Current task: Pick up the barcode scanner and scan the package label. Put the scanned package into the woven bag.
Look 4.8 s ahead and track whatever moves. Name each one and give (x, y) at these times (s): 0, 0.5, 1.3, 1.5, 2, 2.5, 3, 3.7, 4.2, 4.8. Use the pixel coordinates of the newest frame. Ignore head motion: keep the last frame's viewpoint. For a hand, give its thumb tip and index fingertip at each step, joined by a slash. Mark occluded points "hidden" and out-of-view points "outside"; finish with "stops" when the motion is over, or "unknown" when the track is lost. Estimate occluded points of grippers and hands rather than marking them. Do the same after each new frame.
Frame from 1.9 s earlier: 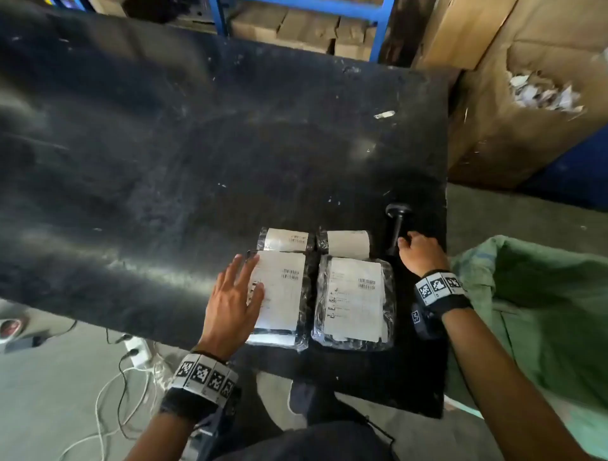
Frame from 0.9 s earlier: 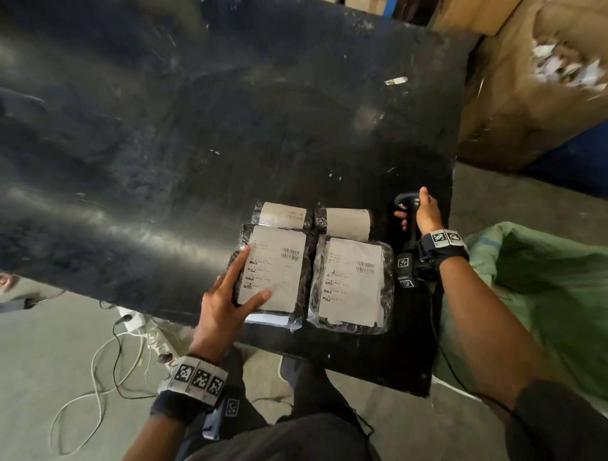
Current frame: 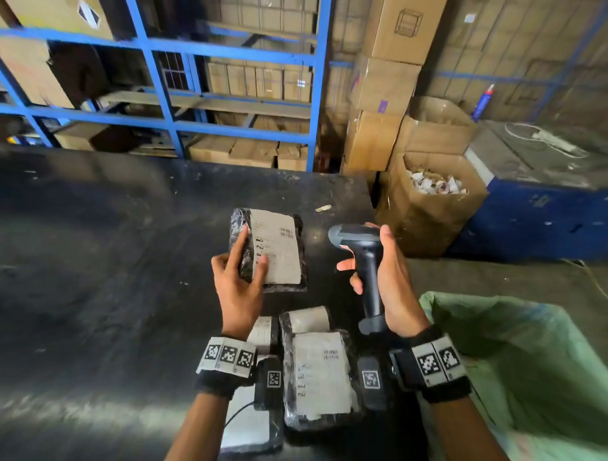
black handheld barcode scanner: (367, 269) (369, 267) (388, 320) (384, 363) (376, 408) hidden hidden (378, 410) stops
black wrapped package with white label: (271, 249) (285, 244) (288, 278) (289, 298) (310, 332) (363, 365) (466, 365) (481, 378) (434, 356) (439, 366)
left hand: (264, 258)/(242, 230) (286, 255)/(259, 230) (284, 289)/(258, 263) (283, 309)/(259, 282) (301, 340)/(278, 310) (347, 371)/(325, 324) (442, 363)/(419, 324) (469, 377)/(442, 341) (459, 380)/(441, 345) (457, 384)/(438, 348)
right hand: (385, 228)/(359, 230) (391, 220)/(356, 224) (399, 300)/(395, 294) (393, 345)/(394, 340) (390, 375)/(406, 365) (391, 379)/(406, 344) (487, 372)/(499, 340) (485, 360)/(483, 355) (440, 355)/(442, 342) (439, 348)/(440, 351)

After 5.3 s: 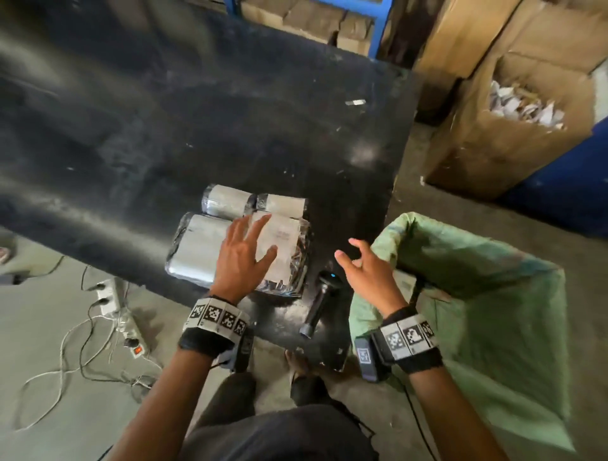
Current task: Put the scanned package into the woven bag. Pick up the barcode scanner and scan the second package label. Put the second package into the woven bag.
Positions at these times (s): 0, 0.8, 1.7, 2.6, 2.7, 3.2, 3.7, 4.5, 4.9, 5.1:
black handheld barcode scanner: (320, 300) (320, 295) (336, 271) (338, 244) (337, 246) (323, 284) (317, 288) stops
black wrapped package with white label: (278, 251) (269, 247) (279, 245) (274, 209) (272, 209) (243, 215) (245, 218) (361, 233) (450, 298) (463, 318)
left hand: (275, 246)/(267, 217) (263, 263)/(251, 227) (270, 252)/(252, 224) (272, 224)/(248, 191) (272, 224)/(246, 190) (238, 230)/(211, 198) (236, 231)/(210, 196) (349, 239)/(336, 201) (406, 278)/(392, 242) (400, 295)/(394, 262)
right hand: (338, 251)/(347, 241) (323, 276)/(340, 275) (348, 248)/(347, 247) (353, 203)/(330, 200) (349, 204)/(331, 200) (331, 263)/(338, 263) (324, 267)/(346, 263) (382, 247)/(401, 220) (474, 298)/(484, 274) (478, 307)/(483, 293)

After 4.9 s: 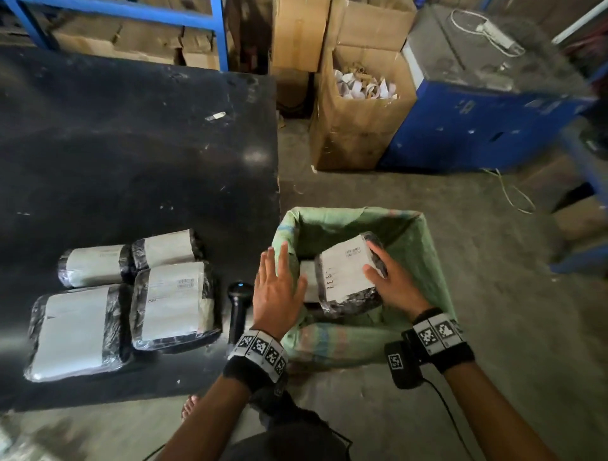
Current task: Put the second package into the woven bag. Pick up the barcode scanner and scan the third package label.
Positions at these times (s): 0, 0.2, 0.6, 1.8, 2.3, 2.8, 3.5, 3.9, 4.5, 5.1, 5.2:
black handheld barcode scanner: (237, 309) (237, 309) (237, 309) (237, 309) (237, 309) (238, 311) (247, 306) (233, 278) (261, 252) (243, 259) (243, 266)
black wrapped package with white label: (349, 274) (371, 283) (366, 273) (359, 284) stops
black wrapped package with mostly blank label: (76, 332) (76, 332) (76, 332) (76, 332) (76, 332) (86, 329) (86, 322) (54, 296) (178, 245) (176, 245) (167, 250)
left hand: (303, 273)/(283, 244) (309, 289)/(294, 260) (302, 293)/(295, 263) (273, 272)/(266, 252) (87, 332)/(54, 307) (68, 349)/(29, 316) (74, 332)/(35, 302) (36, 306)/outside (171, 258)/(132, 236) (170, 256)/(127, 233) (160, 260)/(116, 238)
right hand: (365, 267)/(367, 242) (377, 270)/(378, 255) (373, 266)/(377, 253) (328, 240)/(330, 235) (218, 290)/(239, 267) (223, 297)/(242, 283) (226, 285)/(238, 277) (222, 248)/(220, 241) (256, 212)/(244, 195) (231, 226)/(222, 206) (229, 235)/(225, 218)

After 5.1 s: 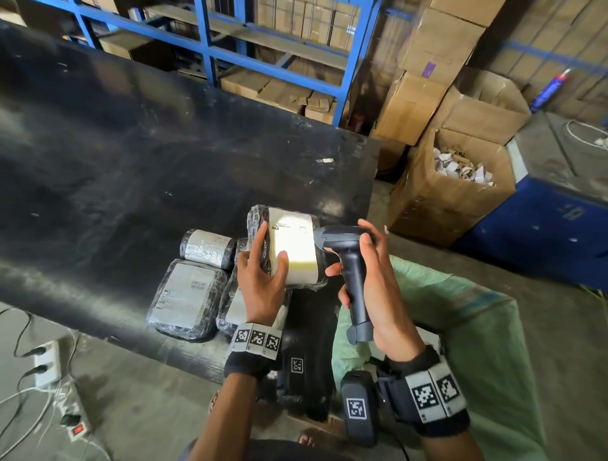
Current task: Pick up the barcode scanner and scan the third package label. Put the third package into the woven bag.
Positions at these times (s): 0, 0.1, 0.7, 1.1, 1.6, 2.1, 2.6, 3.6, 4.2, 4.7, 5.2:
black handheld barcode scanner: (352, 273) (344, 282) (307, 333) stops
black wrapped package with mostly blank label: (288, 247) (279, 249) (228, 249) (245, 233) (320, 247) (393, 277) (415, 336) (375, 325) stops
black wrapped package with barcode label: (236, 306) (236, 306) (236, 306) (236, 306) (236, 306) (236, 306) (236, 306) (236, 306) (236, 306) (236, 306) (258, 296)
left hand: (284, 253)/(262, 225) (275, 254)/(253, 226) (220, 256)/(199, 229) (238, 236)/(226, 210) (311, 246)/(307, 218) (380, 271)/(372, 243) (387, 326)/(376, 297) (378, 322)/(374, 294) (262, 301)/(251, 272) (247, 312)/(231, 276) (253, 315)/(237, 278)
right hand: (362, 239)/(356, 223) (350, 248)/(347, 235) (310, 311)/(318, 305) (305, 307)/(326, 299) (340, 260)/(357, 244) (414, 288)/(429, 272) (426, 321)/(429, 315) (379, 331)/(396, 315) (328, 294)/(328, 290) (308, 310)/(322, 305) (307, 310)/(321, 306)

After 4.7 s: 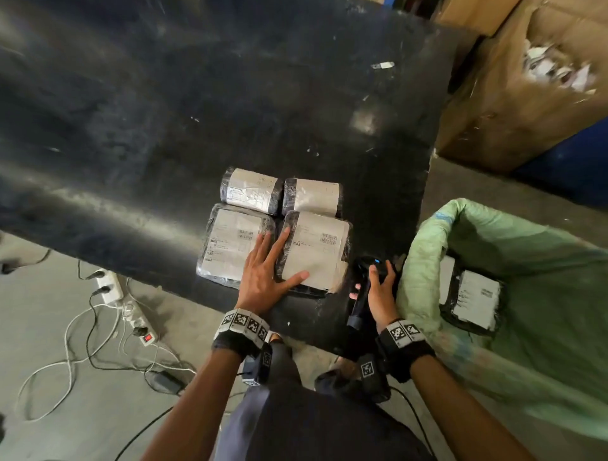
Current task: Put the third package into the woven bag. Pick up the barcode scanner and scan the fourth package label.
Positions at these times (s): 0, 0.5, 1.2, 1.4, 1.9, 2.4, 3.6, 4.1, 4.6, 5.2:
black handheld barcode scanner: (364, 288) (363, 288) (372, 284) (377, 284) (441, 242) (475, 229) (358, 278) stops
black wrapped package with barcode label: (313, 251) (316, 251) (326, 249) (326, 253) (348, 221) (361, 201) (302, 199) (387, 210) (474, 243) (524, 294)
left hand: (306, 272)/(284, 228) (313, 275)/(290, 231) (330, 260)/(304, 229) (323, 265)/(304, 240) (345, 232)/(315, 201) (359, 216)/(332, 181) (296, 209)/(269, 175) (380, 218)/(358, 180) (466, 250)/(444, 211) (516, 284)/(487, 247)
right hand: (370, 266)/(384, 259) (370, 266)/(383, 260) (385, 259)/(385, 258) (394, 253)/(384, 257) (474, 197)/(443, 190) (515, 179)/(484, 160) (370, 260)/(380, 253) (433, 225)/(446, 198) (508, 258)/(522, 227) (562, 291)/(555, 274)

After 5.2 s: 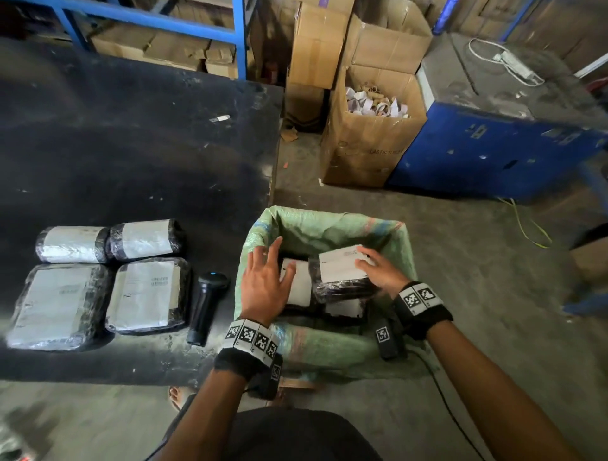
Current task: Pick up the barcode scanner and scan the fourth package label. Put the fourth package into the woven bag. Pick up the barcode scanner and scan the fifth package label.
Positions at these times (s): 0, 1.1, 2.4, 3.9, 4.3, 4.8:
black handheld barcode scanner: (206, 304) (206, 304) (209, 302) (206, 294) (149, 247) (100, 234)
black wrapped package with barcode label: (344, 272) (347, 289) (300, 291) stops
plastic-wrapped package with printed label: (59, 306) (59, 306) (59, 306) (44, 291) (30, 231) (83, 223)
left hand: (293, 260)/(278, 238) (277, 281)/(270, 257) (28, 320)/(13, 289) (24, 295)/(5, 269) (3, 245)/outside (60, 237)/(24, 206)
right hand: (355, 259)/(354, 248) (350, 292)/(360, 271) (183, 284)/(216, 268) (188, 268)/(199, 261) (120, 211)/(127, 195) (54, 184)/(54, 166)

